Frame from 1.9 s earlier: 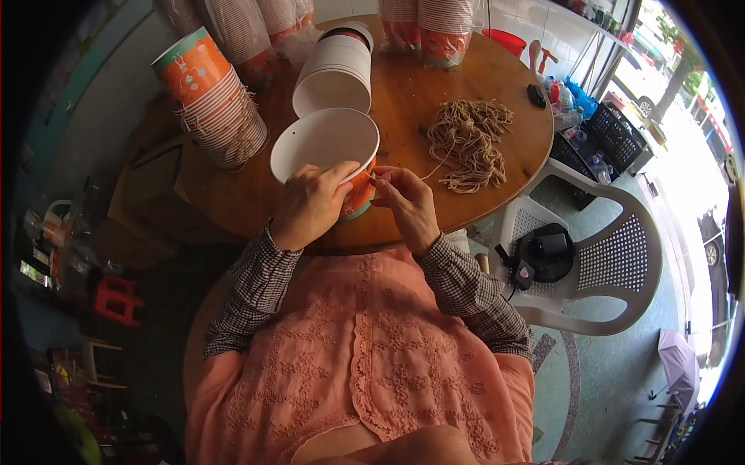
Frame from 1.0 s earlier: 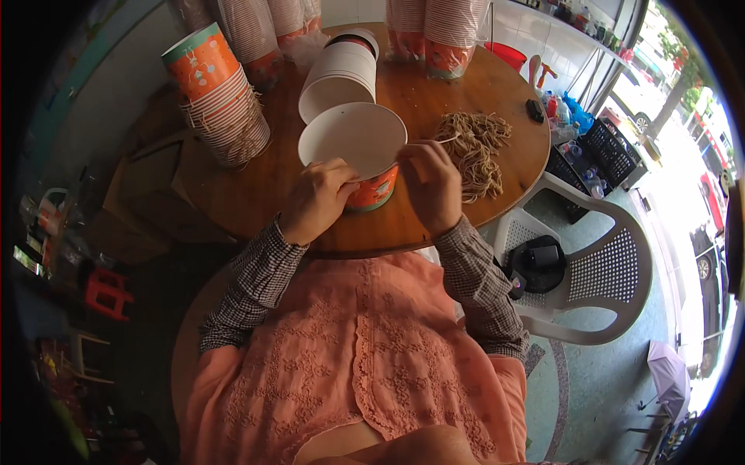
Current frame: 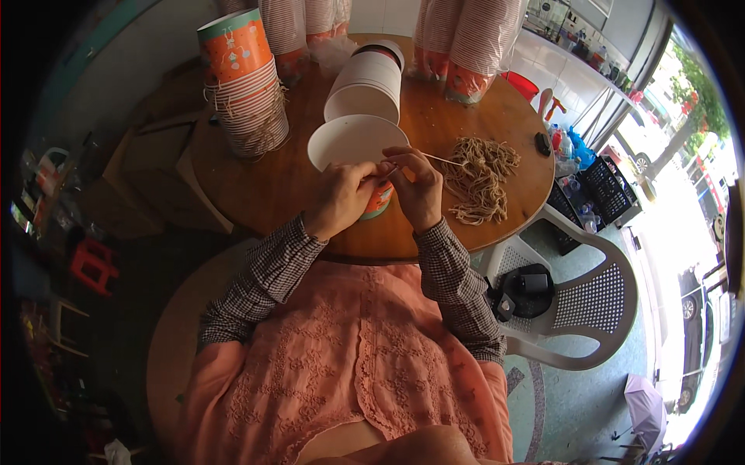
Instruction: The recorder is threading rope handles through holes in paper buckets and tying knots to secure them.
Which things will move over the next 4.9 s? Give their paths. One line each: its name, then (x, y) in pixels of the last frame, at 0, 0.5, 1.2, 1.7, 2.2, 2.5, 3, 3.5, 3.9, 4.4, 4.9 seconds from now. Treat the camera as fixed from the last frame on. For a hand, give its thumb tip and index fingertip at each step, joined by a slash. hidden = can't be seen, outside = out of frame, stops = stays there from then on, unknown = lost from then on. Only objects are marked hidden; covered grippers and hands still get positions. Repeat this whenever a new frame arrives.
orange paper bucket with white inside: (360, 157) (350, 153) (369, 153) (369, 158) (370, 162) (373, 163) (372, 161) (373, 166) (367, 157) (380, 166) (373, 163)
piece of tan rope: (424, 155) (392, 161) (397, 192) (405, 152) (405, 183) (400, 186) (384, 164) (386, 166) (384, 166) (391, 174) (398, 178)
left hand: (379, 175)/(380, 167) (371, 161)/(370, 161) (384, 171)/(384, 172) (372, 159)/(375, 155) (380, 157)/(386, 148) (377, 152)/(379, 141) (378, 158)/(375, 147) (380, 161)/(386, 157) (373, 154)/(386, 154) (383, 164)/(392, 162) (385, 170)/(390, 167)
right hand: (391, 169)/(388, 161) (390, 166)/(388, 157) (403, 171)/(404, 156) (417, 152)/(418, 147) (390, 152)/(388, 145) (394, 154)/(392, 150) (392, 165)/(395, 159) (397, 162)/(399, 153) (391, 168)/(391, 152) (402, 164)/(401, 153) (405, 171)/(407, 163)

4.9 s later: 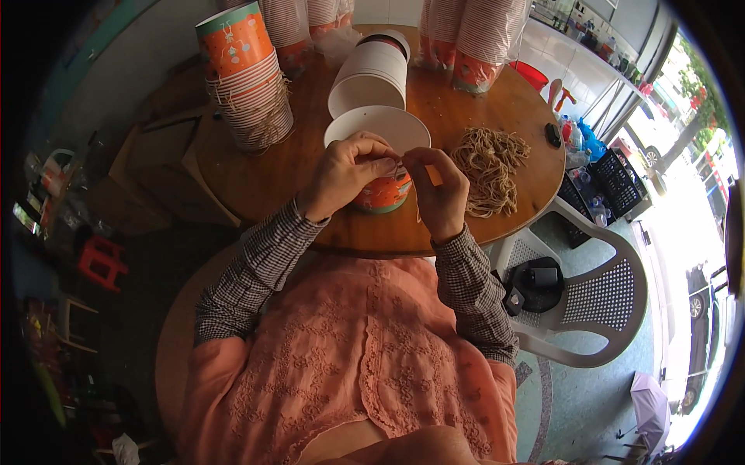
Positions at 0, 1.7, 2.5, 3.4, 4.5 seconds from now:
orange paper bucket with white inside: (378, 153) (374, 150) (397, 161) (404, 175) (389, 174)
piece of tan rope: (404, 170) (424, 147) (450, 146) (432, 221) (381, 224)
left hand: (391, 161)/(396, 158) (381, 170)/(382, 169) (387, 185)/(390, 182) (425, 227)/(445, 219) (417, 250)/(432, 250)
right hand: (411, 162)/(413, 154) (452, 121)/(456, 99) (505, 118)/(497, 104) (494, 169)/(483, 158) (464, 217)/(457, 209)

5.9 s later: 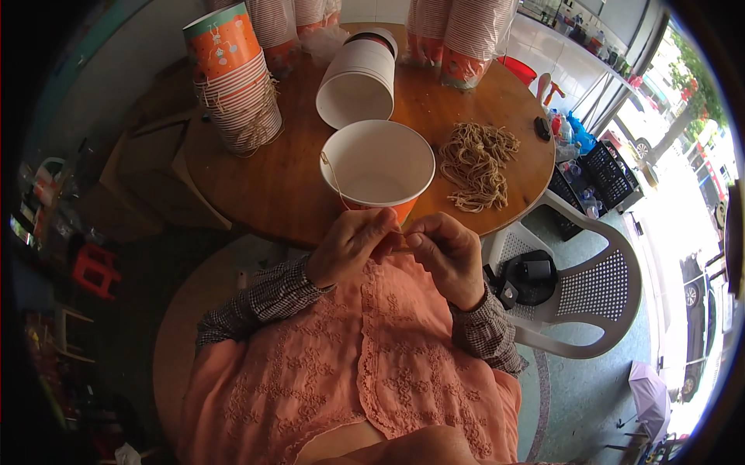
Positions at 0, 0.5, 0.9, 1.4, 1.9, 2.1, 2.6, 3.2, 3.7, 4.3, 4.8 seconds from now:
orange paper bucket with white inside: (377, 171) (377, 171) (377, 171) (366, 164) (355, 161) (356, 160) (357, 160) (360, 156) stops
piece of tan rope: (353, 213) (352, 211) (344, 199) (361, 177) (385, 189) (385, 187) (385, 187) (387, 197) stops
left hand: (390, 211)/(394, 242) (395, 229)/(392, 226) (403, 238)/(407, 226) (374, 205)/(383, 185) (382, 191)/(388, 175) (379, 192)/(387, 175) (380, 194)/(387, 181) (387, 195)/(386, 184) (394, 208)/(388, 206) (387, 207)/(389, 205) (397, 209)/(384, 207)
right hand: (413, 238)/(411, 235) (408, 235)/(411, 228) (443, 186)/(438, 193) (460, 155)/(452, 155) (402, 199)/(401, 194) (399, 198)/(400, 193) (391, 200)/(395, 192) (414, 203)/(408, 204) (408, 213)/(405, 212) (404, 208)/(402, 214) (410, 210)/(408, 215)

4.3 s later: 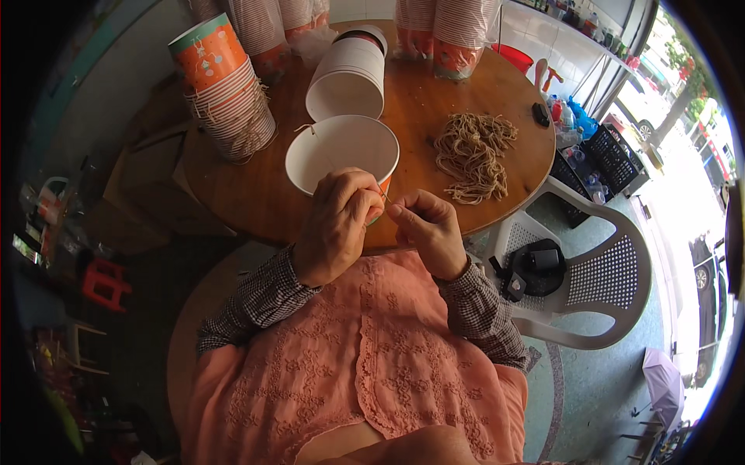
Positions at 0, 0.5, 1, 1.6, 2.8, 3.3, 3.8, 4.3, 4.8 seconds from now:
orange paper bucket with white inside: (343, 160) (344, 160) (345, 159) (345, 161) (347, 151) (349, 162) (343, 161) (342, 165) (367, 180)
piece of tan rope: (380, 195) (381, 195) (382, 194) (392, 148) (382, 156) (358, 159) (348, 153) (346, 157) (380, 166)
left hand: (376, 206)/(377, 203) (385, 207)/(373, 206) (384, 199)/(381, 193) (370, 195)/(371, 175) (360, 192)/(358, 185) (356, 189)/(350, 189) (360, 178)/(356, 173) (357, 183)/(357, 179) (372, 195)/(373, 195)
right hand: (395, 206)/(394, 212) (400, 208)/(399, 213) (393, 199)/(392, 203) (389, 195)/(389, 192) (394, 170)/(398, 163) (371, 181)/(373, 175) (361, 191)/(362, 181) (377, 180)/(373, 168) (390, 179)/(373, 162)

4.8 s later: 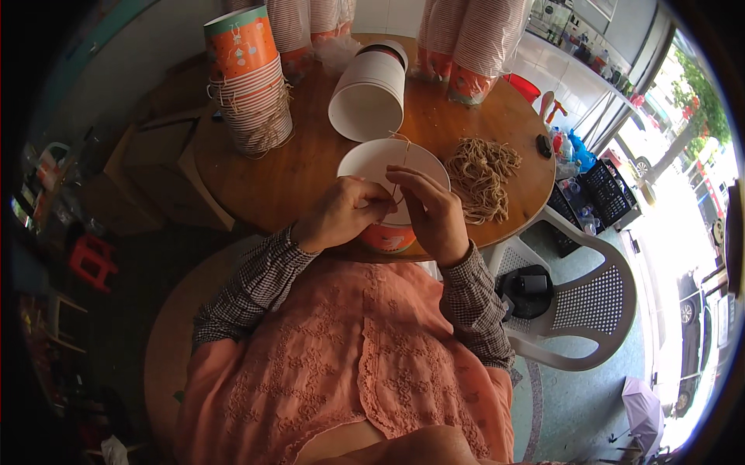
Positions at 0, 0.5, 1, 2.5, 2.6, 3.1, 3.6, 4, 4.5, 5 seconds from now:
piece of tan rope: (402, 178) (397, 182) (399, 207) (408, 185) (408, 186) (406, 187) (404, 185) (407, 190) (406, 186) (411, 189)
left hand: (391, 205)/(391, 204) (386, 201)/(394, 203) (379, 197)/(375, 196) (391, 200)/(397, 203) (394, 210)/(401, 210) (387, 198)/(394, 193) (386, 198)/(387, 189) (388, 205)/(392, 197) stops
right hand: (410, 191)/(397, 173) (416, 197)/(410, 188) (421, 204)/(420, 198) (404, 217)/(399, 206) (405, 211)/(402, 198) (404, 203)/(405, 194) (403, 206)/(405, 199) (406, 202)/(406, 197) (400, 209)/(399, 192) (409, 204)/(408, 195)

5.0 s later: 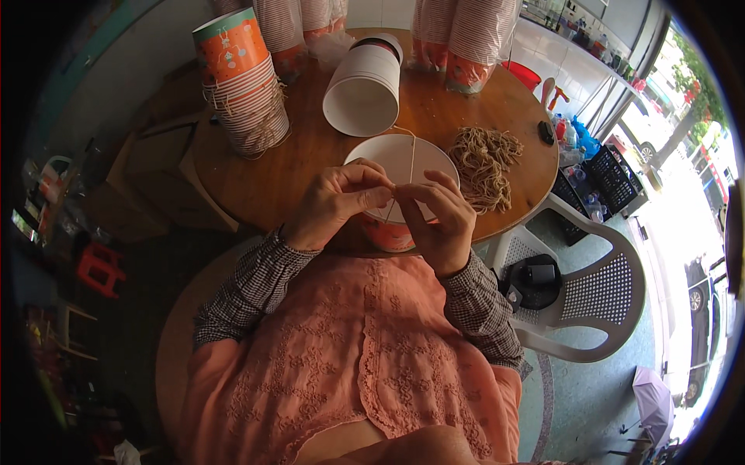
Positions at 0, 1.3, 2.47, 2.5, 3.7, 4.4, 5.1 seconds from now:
orange paper bucket with white inside: (399, 188) (400, 175) (390, 184) (389, 184) (395, 165) (402, 164) (226, 19)
piece of tan rope: (406, 181) (401, 163) (401, 170) (401, 170) (407, 189) (419, 194) (227, 51)
left hand: (387, 191)/(393, 190) (378, 173)/(380, 167) (400, 183)/(401, 181) (399, 182)/(401, 180) (363, 181)/(366, 172) (378, 190)/(382, 184) (190, 49)/(194, 49)
right hand: (404, 197)/(403, 188) (401, 179)/(398, 172) (410, 167)/(408, 151) (411, 167)/(409, 151) (432, 209)/(432, 199) (447, 199)/(453, 175) (432, 212)/(430, 195)

